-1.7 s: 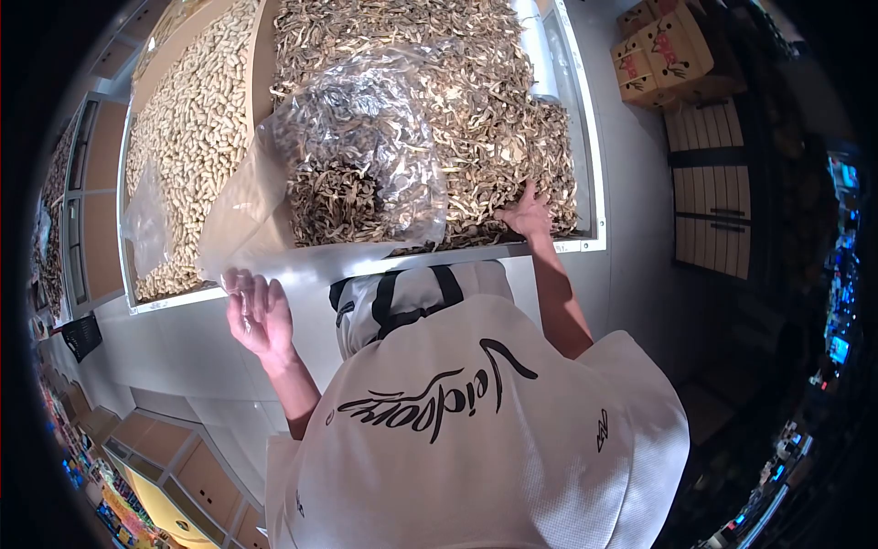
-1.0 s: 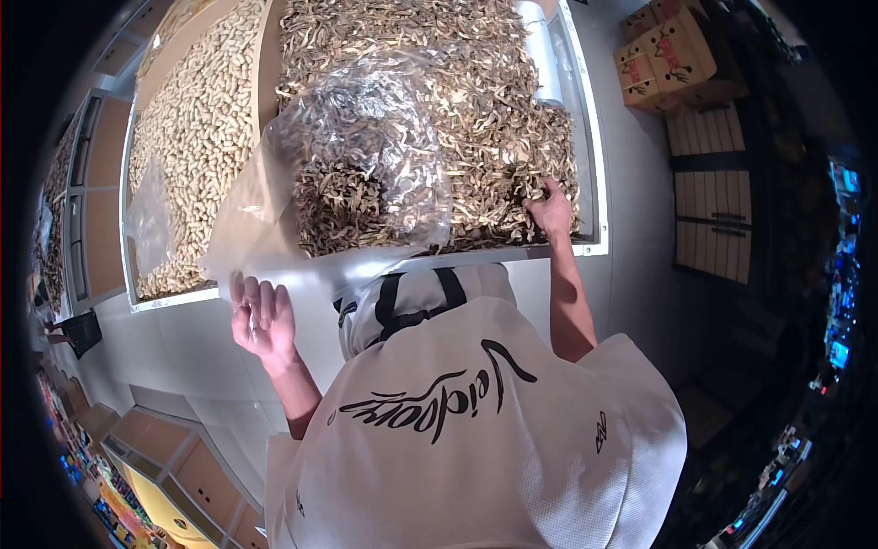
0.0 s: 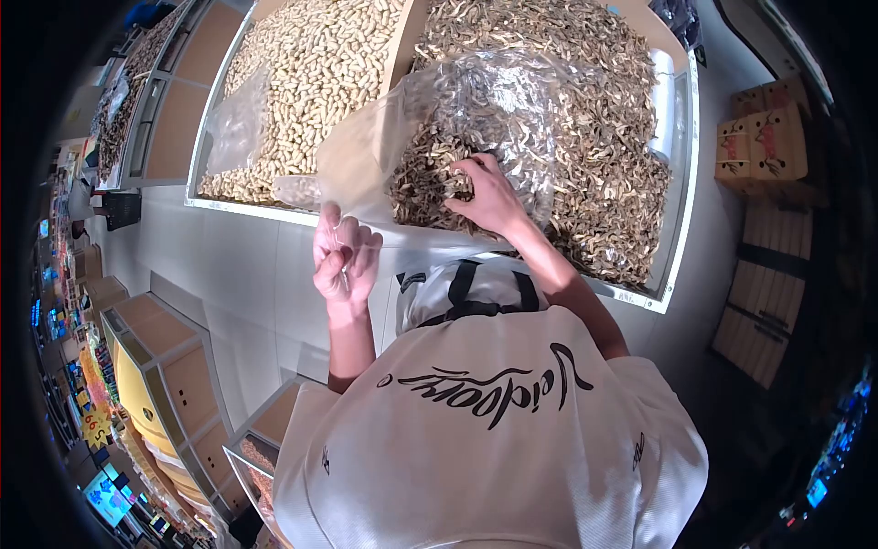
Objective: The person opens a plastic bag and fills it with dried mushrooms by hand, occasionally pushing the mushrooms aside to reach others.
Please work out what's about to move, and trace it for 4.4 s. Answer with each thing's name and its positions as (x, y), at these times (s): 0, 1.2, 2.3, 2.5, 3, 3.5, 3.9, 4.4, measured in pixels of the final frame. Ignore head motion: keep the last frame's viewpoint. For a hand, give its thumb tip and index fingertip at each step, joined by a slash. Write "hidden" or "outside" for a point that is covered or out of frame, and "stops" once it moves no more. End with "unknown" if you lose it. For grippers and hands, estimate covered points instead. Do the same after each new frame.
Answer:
clear plastic bag: (446, 154) (496, 144) (505, 145) (503, 151) (502, 165) (499, 164) stops
left hand: (335, 255)/(335, 218) (375, 230)/(372, 190) (392, 229)/(386, 203) (391, 243)/(385, 214) (386, 264)/(374, 238) (384, 265)/(372, 240) (381, 258)/(370, 233) (383, 258)/(371, 233)
right hand: (451, 202)/(458, 166) (647, 174)/(669, 175) (636, 249)/(643, 234) (640, 245)/(657, 222) (622, 249)/(646, 224) (623, 244)/(646, 225) (624, 243)/(646, 229) (633, 239)/(648, 227)

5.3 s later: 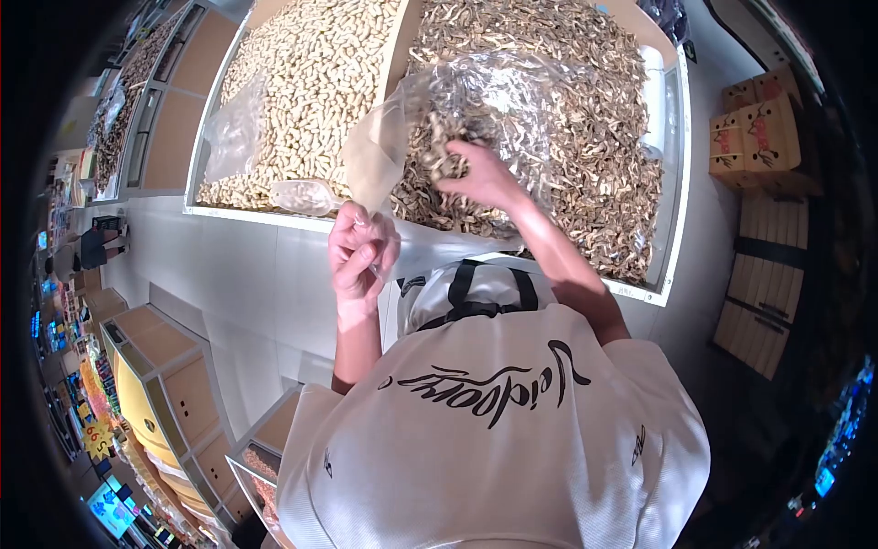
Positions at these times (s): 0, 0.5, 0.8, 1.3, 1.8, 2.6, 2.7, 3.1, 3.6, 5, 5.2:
clear plastic bag: (456, 144) (457, 146) (450, 138) (427, 101) (427, 75) (451, 70) (453, 68) (460, 68) (460, 71) (460, 107) (461, 120)
handful of dried mushrooms: hidden hidden hidden hidden hidden outside outside (554, 1) (554, 7) (468, 131) hidden
left hand: (369, 249)/(364, 219) (378, 242)/(375, 211) (369, 249)/(368, 223) (361, 204)/(367, 184) (367, 153)/(374, 143) (381, 145)/(383, 136) (383, 143)/(385, 134) (392, 141)/(395, 129) (394, 144)/(396, 137) (375, 200)/(374, 163) (375, 224)/(373, 184)
right hand: (438, 186)/(442, 153) (478, 176)/(474, 166) (514, 138)/(523, 127) (446, 31)/outside (442, 7)/outside outside outside (537, 12)/outside (541, 18)/(556, 1) (477, 152)/(467, 116) (443, 211)/(423, 169)

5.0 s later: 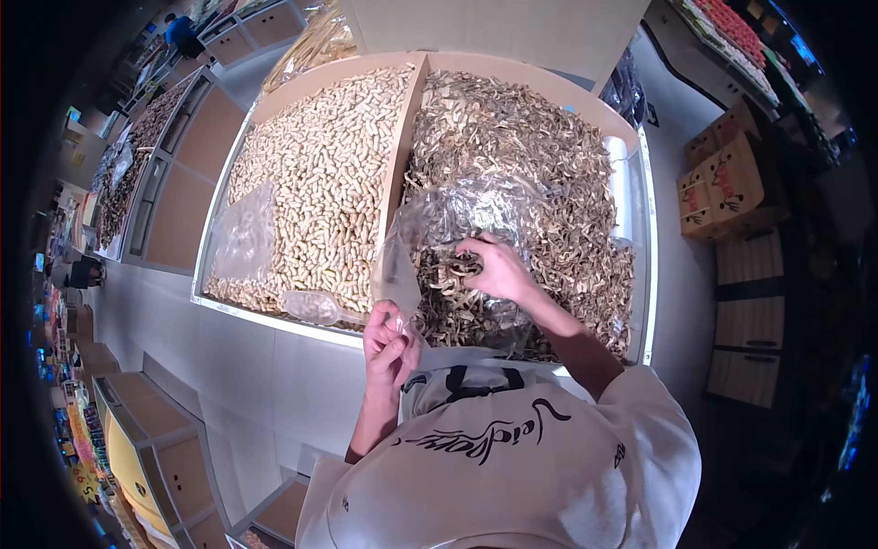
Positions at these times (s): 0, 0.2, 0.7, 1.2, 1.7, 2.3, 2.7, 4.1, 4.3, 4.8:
clear plastic bag: (460, 261) (461, 272) (466, 276) (467, 279) (466, 279) (458, 305) (450, 294) (444, 296) stops
left hand: (400, 341)/(395, 308) (400, 359)/(395, 325) (406, 363)/(400, 332) (416, 377)/(415, 353) (412, 415)/(421, 404) (413, 403)/(425, 395) stops
right hand: (470, 282)/(461, 250) (444, 331)/(425, 296) (468, 347)/(456, 332) (502, 295)/(500, 275) (460, 211)/(447, 180) (523, 261)/(513, 263) (487, 202)/(474, 189) (423, 260)/(406, 223) (427, 252)/(408, 223) (430, 248)/(409, 220)

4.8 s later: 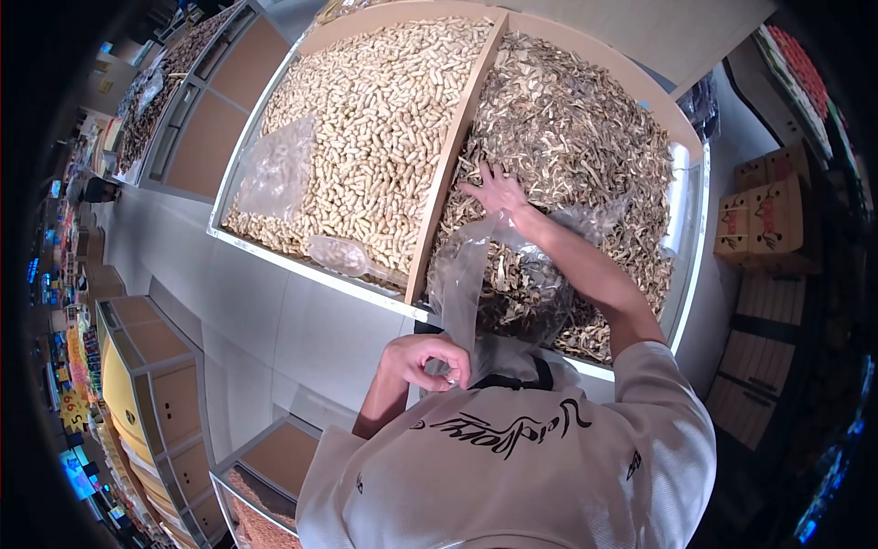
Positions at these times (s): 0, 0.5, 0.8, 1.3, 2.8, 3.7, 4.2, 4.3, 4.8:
clear plastic bag: (501, 281) (503, 281) (503, 280) (515, 287) (517, 279) (500, 266) (508, 247) (508, 250) (511, 261)
handful of dried mushrooms: (490, 180) (497, 170) (528, 151) (616, 211) (544, 216) (540, 263) (483, 269) (477, 277) hidden
left hand: (446, 389)/(458, 386) (447, 391)/(461, 387) (450, 390)/(465, 380) (475, 376)/(481, 361) (445, 398)/(446, 382) (439, 196)/(438, 193) (433, 174)/(433, 170) (431, 172)/(432, 170) (420, 227)/(415, 246)
right hand: (482, 216)/(463, 183) (507, 191)/(484, 177) (526, 174)/(515, 138) (613, 230)/(620, 191) (533, 240)/(541, 202) (536, 284)/(541, 244) (473, 294)/(466, 248) (471, 305)/(462, 259) (487, 350)/(469, 320)

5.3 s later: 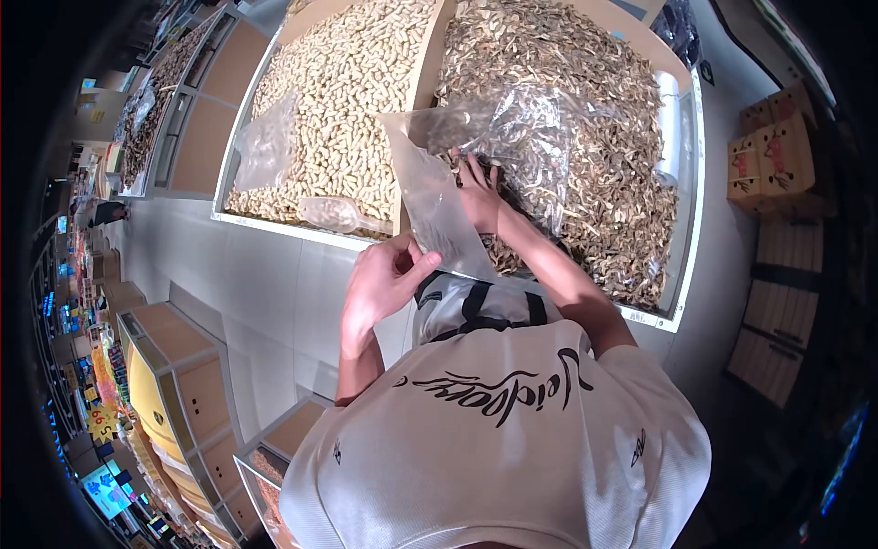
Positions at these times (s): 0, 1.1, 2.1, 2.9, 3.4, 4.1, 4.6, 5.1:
clear plastic bag: (477, 181) (483, 177) (490, 181) (498, 176) (498, 157) stops
left hand: (436, 256)/(416, 267) (426, 229)/(419, 249) (430, 229)/(419, 258) (445, 232)/(433, 251) (464, 210)/(452, 225) (463, 204)/(452, 219) (460, 206)/(448, 219) (456, 208)/(444, 223)
right hand: (442, 223)/(429, 179) (440, 250)/(429, 215) (502, 210)/(511, 168) (618, 140)/(652, 137) (603, 81)/(633, 74) (570, 72)/(594, 56) (571, 77)/(593, 57) (583, 81)/(595, 61)

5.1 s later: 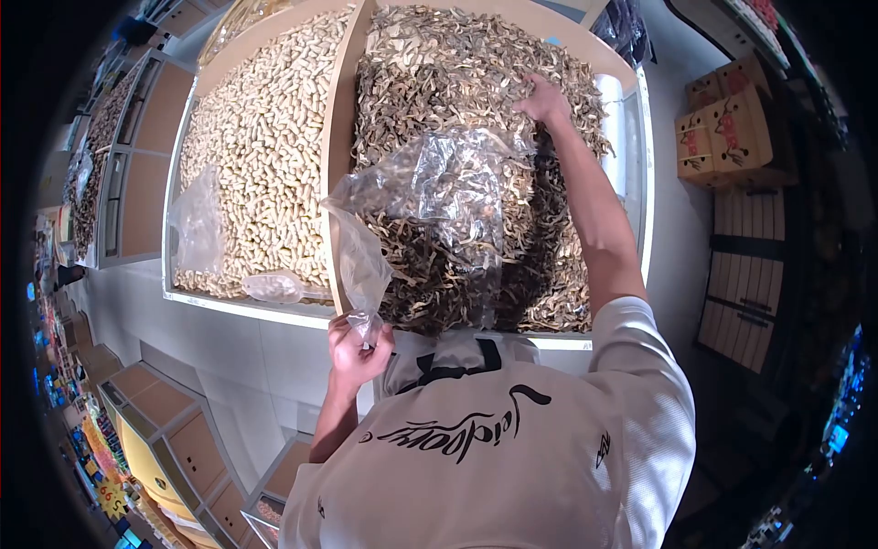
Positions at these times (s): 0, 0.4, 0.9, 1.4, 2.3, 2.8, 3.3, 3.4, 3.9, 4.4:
clear plastic bag: (423, 231) (418, 247) (412, 289) (405, 308) (396, 306) (427, 281) (436, 288) (434, 287) (410, 291) (400, 291)
handful of dried mushrooms: (525, 91) (546, 86) (558, 64) (532, 108) (404, 277) hidden hidden hidden hidden hidden
left hand: (384, 324)/(374, 344) (374, 337)/(367, 356) (369, 352)/(365, 371) (360, 366)/(360, 385) (359, 360)/(356, 384) (357, 356)/(358, 377) (355, 353)/(355, 374) (352, 356)/(353, 376) (283, 328)/(294, 350) (251, 243)/(263, 259)
right hand: (513, 108)/(526, 79) (529, 101)/(542, 74) (548, 82)/(558, 39) (520, 128)/(527, 78) (401, 304)/(398, 252) (423, 338)/(408, 295) (544, 287)/(588, 261) (518, 304)/(560, 262) (516, 307)/(538, 272) (469, 332)/(443, 331)

